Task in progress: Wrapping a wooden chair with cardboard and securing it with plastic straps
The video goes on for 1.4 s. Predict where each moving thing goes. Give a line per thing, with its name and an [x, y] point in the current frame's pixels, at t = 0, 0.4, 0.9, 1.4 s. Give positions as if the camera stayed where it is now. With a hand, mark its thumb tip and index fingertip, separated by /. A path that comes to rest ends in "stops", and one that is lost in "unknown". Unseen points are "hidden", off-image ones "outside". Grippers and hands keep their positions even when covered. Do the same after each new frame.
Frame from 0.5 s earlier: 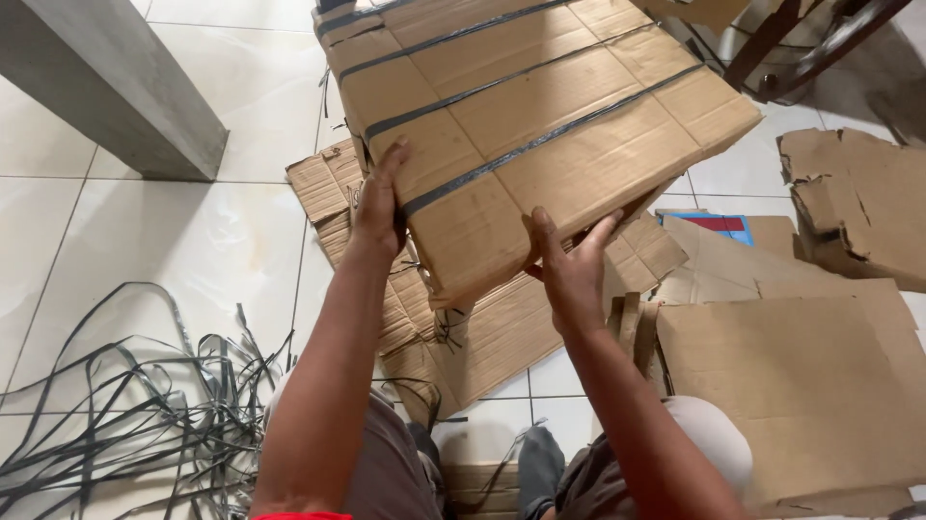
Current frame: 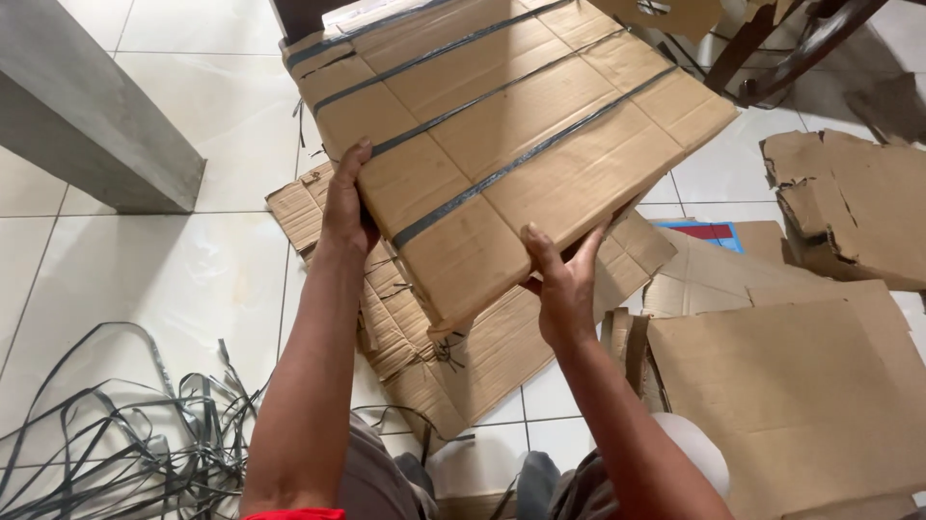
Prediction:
cardboard-wrapped wooden chair: [499, 152] [489, 137] [477, 147] [459, 160]
left hand: [367, 149]/[372, 149] [401, 153]/[401, 155] [447, 198]/[437, 203] [477, 242]/[446, 253]
right hand: [532, 231]/[609, 221] [563, 199]/[608, 178] [620, 171]/[639, 136] [623, 168]/[615, 157]

